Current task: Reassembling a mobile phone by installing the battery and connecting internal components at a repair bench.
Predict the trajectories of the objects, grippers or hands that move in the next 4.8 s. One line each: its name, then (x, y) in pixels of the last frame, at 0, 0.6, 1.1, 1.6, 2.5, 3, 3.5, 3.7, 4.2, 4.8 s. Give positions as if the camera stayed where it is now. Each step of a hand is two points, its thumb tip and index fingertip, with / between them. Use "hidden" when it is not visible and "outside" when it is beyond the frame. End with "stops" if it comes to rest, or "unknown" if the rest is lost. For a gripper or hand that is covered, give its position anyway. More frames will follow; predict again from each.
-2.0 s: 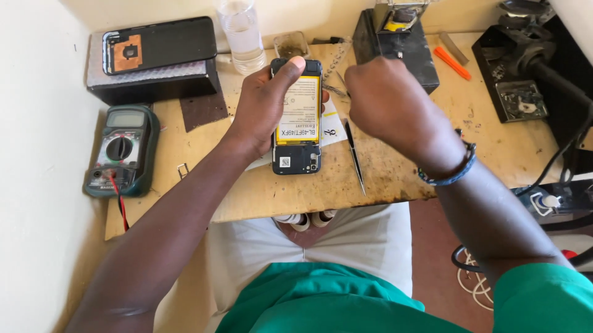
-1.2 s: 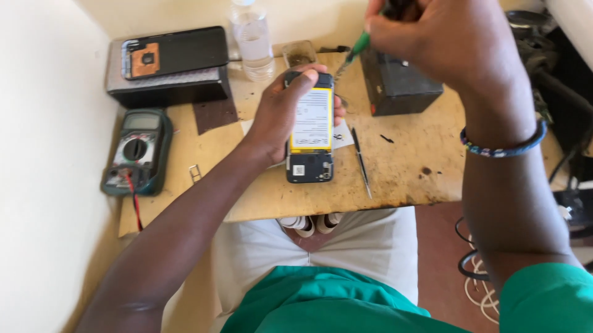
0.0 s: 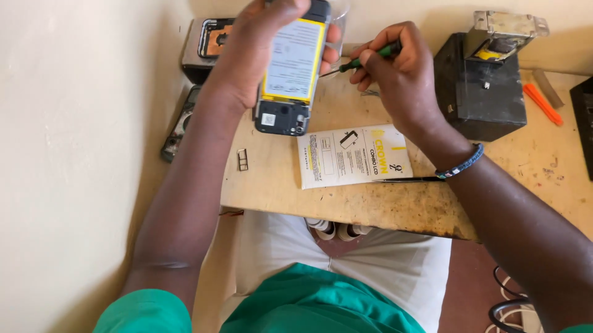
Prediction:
opened smartphone with yellow battery: (292, 67) (277, 63) (295, 105) (305, 111) (307, 110) (314, 111) stops
green and black screwdriver: (361, 61) (347, 72) (377, 66) (386, 64) (390, 64) (407, 44) (407, 43) (408, 43) (406, 48) (407, 51)
left hand: (308, 6)/(321, 21) (271, 3)/(293, 3) (319, 56)/(333, 70) (331, 62)/(338, 74) (331, 64)/(338, 74) (340, 67)/(352, 61) (348, 62)/(353, 63) (348, 65)/(352, 65) (346, 69)/(350, 66) (342, 69)/(352, 67)
right hand: (364, 53)/(375, 51) (353, 61)/(364, 60) (388, 55)/(399, 49) (399, 50)/(407, 47) (404, 53)/(413, 46) (430, 38)/(446, 30) (427, 37)/(444, 30) (429, 39)/(445, 30) (424, 42)/(440, 35) (429, 45)/(441, 37)

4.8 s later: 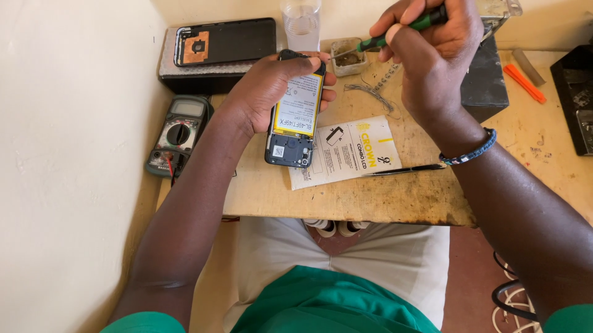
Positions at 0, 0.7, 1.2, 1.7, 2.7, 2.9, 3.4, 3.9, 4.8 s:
green and black screwdriver: (380, 41) (365, 57) (357, 56) (352, 53) (355, 54) (353, 55) (376, 39) (349, 78) (367, 35)
left hand: (318, 64)/(330, 62) (318, 61)/(331, 63) (319, 62)/(330, 68) (312, 56)/(325, 65) (311, 57)/(323, 64) (311, 55)/(323, 65) (306, 50)/(319, 56) (303, 46)/(316, 54) (307, 53)/(320, 55)
right hand: (401, 32)/(412, 23) (380, 47)/(386, 43) (352, 38)/(361, 36) (359, 55)/(348, 31) (339, 47)/(355, 40) (342, 46)/(356, 42) (368, 23)/(385, 29) (344, 67)/(354, 64) (366, 33)/(385, 28)

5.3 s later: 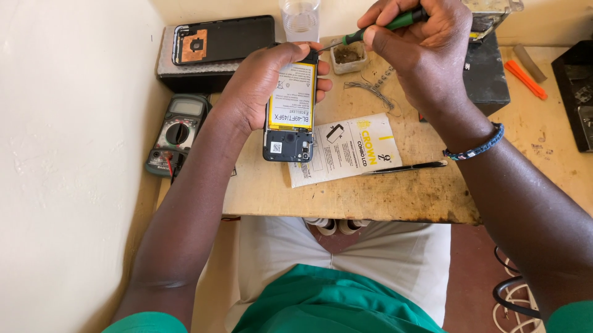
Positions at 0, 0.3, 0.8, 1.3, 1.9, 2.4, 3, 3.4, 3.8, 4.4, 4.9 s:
opened smartphone with yellow battery: (291, 104) (290, 103) (291, 103) (293, 105) (301, 101) (295, 98) (310, 96) stops
green and black screwdriver: (366, 33) (366, 32) (365, 33) (357, 39) (357, 35) (364, 25) (388, 20) (388, 23) (386, 27) (382, 29) (377, 29)
left hand: (306, 50)/(323, 51) (306, 49)/(322, 51) (306, 49)/(322, 51) (308, 52)/(323, 54) (318, 43)/(334, 51) (312, 49)/(322, 53) (334, 56)/(339, 47) (332, 59)/(338, 51) (332, 59)/(337, 50) (331, 57)/(337, 49) (329, 54)/(341, 41)
right hand: (366, 32)/(384, 26) (367, 31)/(385, 26) (366, 34)/(382, 28) (358, 32)/(364, 38) (330, 31)/(350, 38) (366, 10)/(376, 17) (392, 1)/(409, 3) (397, 5)/(409, 9) (394, 7)/(405, 14) (389, 11)/(402, 17) (385, 12)/(395, 25)

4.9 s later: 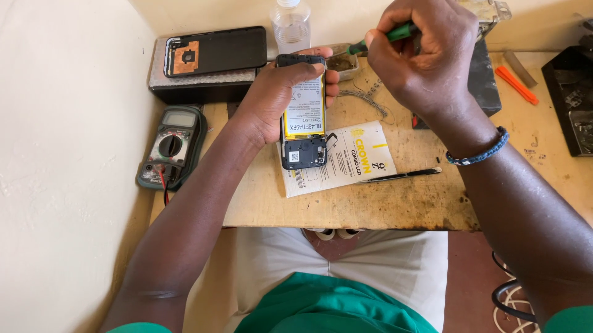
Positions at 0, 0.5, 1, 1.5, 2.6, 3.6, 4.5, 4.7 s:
opened smartphone with yellow battery: (303, 111) (304, 112) (303, 112) (304, 114) (302, 113) (289, 109) (238, 78) (241, 79)
green and black screwdriver: (367, 43) (364, 46) (358, 47) (359, 44) (359, 45) (363, 37) (313, 81) (310, 83)
left hand: (321, 68)/(332, 54) (321, 69)/(334, 56) (320, 89)/(334, 59) (321, 72)/(334, 60) (318, 62)/(333, 60) (286, 28)/(319, 50) outside/(245, 23) outside/(245, 17)
right hand: (374, 27)/(384, 40) (370, 34)/(380, 46) (362, 35)/(364, 43) (363, 48)/(356, 25) (359, 48)/(355, 31) (354, 31)/(367, 27) (312, 78)/(316, 74) (310, 81)/(315, 78)

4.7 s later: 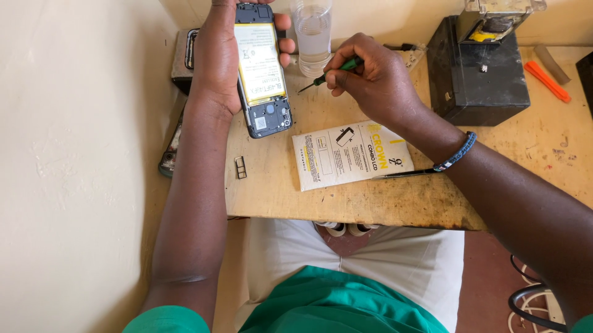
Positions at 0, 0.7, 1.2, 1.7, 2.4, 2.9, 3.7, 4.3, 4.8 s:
opened smartphone with yellow battery: (260, 69) (304, 102) (314, 111) stops
green and black screwdriver: (329, 75) (401, 5) (377, 24) (376, 27) (377, 27) (375, 29) (373, 30) (357, 43) (362, 36)
left hand: outside/(267, 7) (278, 5)/(341, 41) (295, 17)/(358, 59) (298, 18)/(359, 61) (297, 17)/(359, 59) (296, 18)/(357, 60) (296, 21)/(355, 62) (303, 23)/(351, 69) (313, 29)/(346, 65)
right hand: (329, 73)/(334, 69) (408, 3)/outside (381, 26)/(400, 16) (381, 31)/(400, 18) (382, 31)/(401, 18) (381, 35)/(398, 21) (378, 34)/(395, 26) (371, 41)/(361, 35) (365, 40)/(366, 10)

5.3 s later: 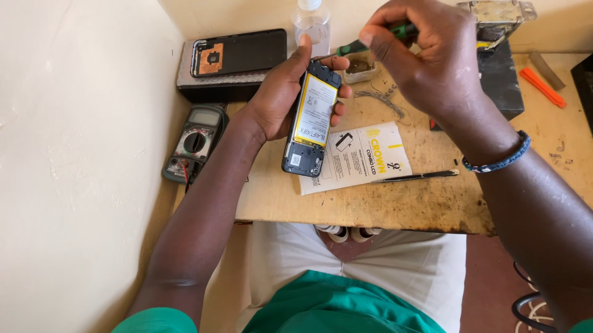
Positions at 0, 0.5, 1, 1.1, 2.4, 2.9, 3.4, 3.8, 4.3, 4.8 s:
opened smartphone with yellow battery: (311, 118) (311, 122) (316, 125) (311, 119) (244, 74) (264, 81) (295, 98) (304, 108) stops
green and black screwdriver: (362, 44) (364, 44) (370, 44) (389, 22) (325, 98) (372, 36) (364, 34) (357, 42) stops
left hand: (305, 38)/(347, 68) (307, 40)/(351, 76) (318, 41)/(360, 81) (310, 39)/(356, 76) (216, 1)/(258, 18) (226, 0)/(286, 21) (262, 14)/(328, 37) (275, 22)/(350, 54) stops
right hand: (366, 27)/(369, 30) (365, 41)/(369, 24) (369, 23)/(383, 24) (397, 4)/outside (323, 95)/(328, 91) (376, 40)/(393, 27) (365, 37)/(383, 29) (359, 51)/(377, 41) (355, 53)/(372, 46) (358, 56)/(373, 47)

